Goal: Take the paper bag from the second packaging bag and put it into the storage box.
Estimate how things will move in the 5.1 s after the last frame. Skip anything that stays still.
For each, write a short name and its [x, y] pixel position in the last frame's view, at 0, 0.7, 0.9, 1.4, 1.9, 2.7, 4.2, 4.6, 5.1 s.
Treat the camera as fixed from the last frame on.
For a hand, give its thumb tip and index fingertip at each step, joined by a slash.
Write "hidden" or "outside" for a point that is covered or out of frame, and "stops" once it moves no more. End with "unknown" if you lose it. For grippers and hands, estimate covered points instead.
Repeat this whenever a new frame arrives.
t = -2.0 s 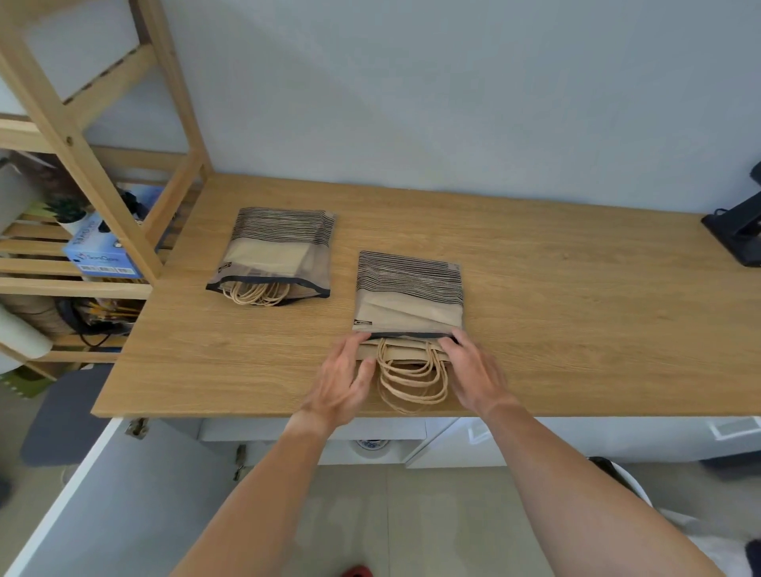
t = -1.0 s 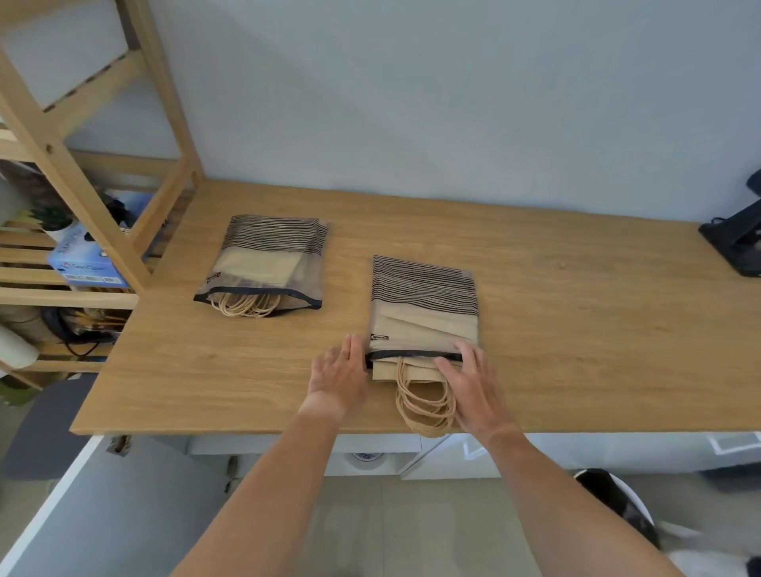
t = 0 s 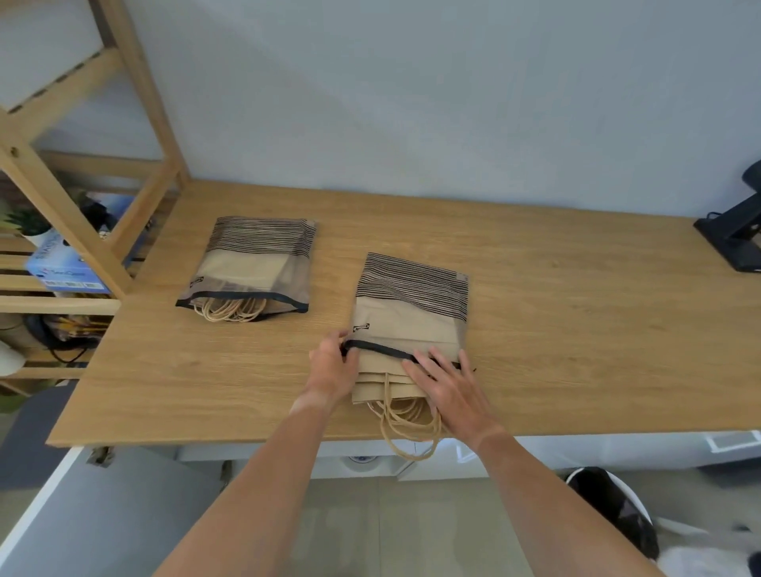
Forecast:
striped clear zip packaging bag: [409, 308] [421, 309] [414, 313] [403, 313] [379, 312] [367, 293] stops
stack of brown paper bags: [398, 359] [411, 376] [399, 387] [388, 388] [363, 388] [369, 404] [296, 363] [277, 356] [282, 360]
left hand: [354, 351]/[351, 331] [373, 359]/[366, 349] [370, 365]/[352, 361] [350, 376]/[343, 372] [315, 379]/[317, 384] [315, 398]/[325, 406] [297, 335]/[297, 307] [258, 335]/[271, 287] [289, 332]/[257, 284]
right hand: [446, 405]/[412, 361] [447, 434]/[417, 388] [416, 443]/[397, 395] [417, 440]/[400, 419] [436, 424]/[430, 401] [392, 370]/[390, 369] [292, 297]/[297, 300] [267, 292]/[260, 297] [302, 291]/[300, 311]

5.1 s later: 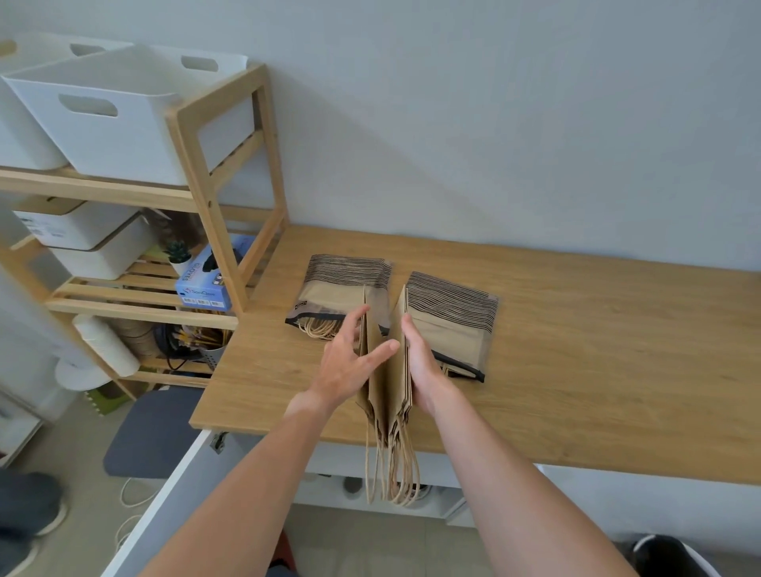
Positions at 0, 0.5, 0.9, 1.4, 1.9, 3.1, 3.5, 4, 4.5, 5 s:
stack of brown paper bags: [386, 366] [392, 368] [381, 368] [374, 369] [368, 348] [350, 328] [349, 334] [361, 213] outside [82, 48]
left hand: [399, 341]/[370, 304] [376, 345]/[383, 308] [392, 350]/[378, 323] [335, 347]/[344, 336] [329, 328]/[343, 337] [320, 318]/[317, 294] [323, 323]/[323, 294] [339, 212]/[339, 181] outside [61, 67]/[72, 71]
right hand: [406, 311]/[395, 330] [420, 316]/[390, 338] [420, 336]/[383, 348] [418, 429]/[416, 385] [393, 347]/[428, 326] [397, 328]/[375, 316] [374, 339]/[379, 318] [391, 214]/[389, 205] outside/[271, 1] [168, 59]/[159, 65]

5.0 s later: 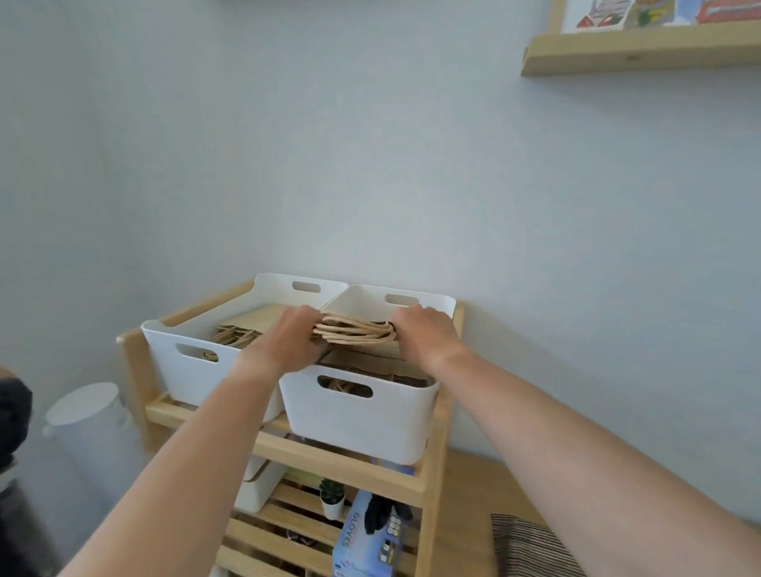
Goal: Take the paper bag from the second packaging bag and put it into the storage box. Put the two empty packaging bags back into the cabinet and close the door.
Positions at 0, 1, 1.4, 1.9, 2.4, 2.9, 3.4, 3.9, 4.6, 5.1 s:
striped clear zip packaging bag: [537, 556] [537, 556] [537, 556] [537, 556] outside outside outside outside outside outside
stack of brown paper bags: [359, 337] [369, 346] [424, 365] [424, 365] hidden hidden hidden hidden hidden hidden
left hand: [320, 339]/[328, 343] [339, 325]/[326, 310] [417, 336]/[401, 306] [548, 445]/[526, 407] outside/[507, 566] outside outside outside outside outside
right hand: [416, 329]/[401, 330] [409, 382]/[414, 343] [467, 340]/[486, 307] [595, 486]/[617, 451] outside outside outside unknown

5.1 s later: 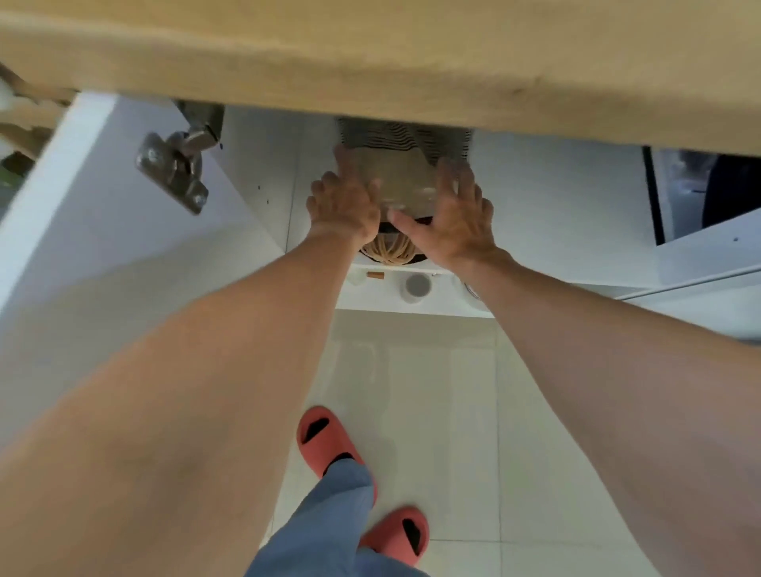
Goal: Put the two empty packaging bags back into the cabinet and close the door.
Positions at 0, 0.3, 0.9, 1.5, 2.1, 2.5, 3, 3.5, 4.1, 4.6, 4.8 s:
striped clear zip packaging bag: outside outside outside outside outside outside outside [580, 210] [565, 186] [589, 216] [589, 216]
striped clear zip packaging bag: [400, 173] [407, 197] stops
left hand: [372, 182]/[339, 144] [397, 238]/[377, 193] unknown
right hand: [392, 211]/[440, 161] [442, 271]/[482, 221] unknown

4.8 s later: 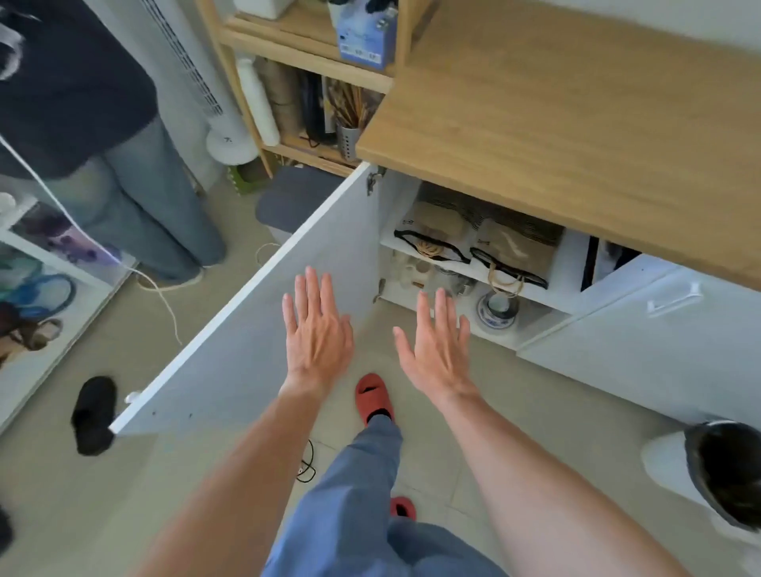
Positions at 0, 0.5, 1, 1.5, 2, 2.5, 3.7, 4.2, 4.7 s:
white cabinet door: [268, 327] [268, 327] [325, 331] [390, 329] [449, 306] [487, 259] [631, 216] [631, 216] hidden
left hand: [342, 317]/[320, 276] [204, 410]/[192, 358] [256, 449]/[272, 387] [407, 440]/[402, 396] [520, 388]/[520, 346] [549, 322]/[576, 281] [588, 159]/[575, 140] [594, 146]/[587, 119] [588, 148]/[579, 125]
right hand: [399, 327]/[425, 294] [342, 388]/[367, 342] [355, 423]/[383, 379] [451, 444]/[483, 411] [562, 417]/[590, 400] [597, 326]/[645, 304] [635, 169]/[654, 160] [623, 159]/[651, 142] [609, 149]/[642, 132]

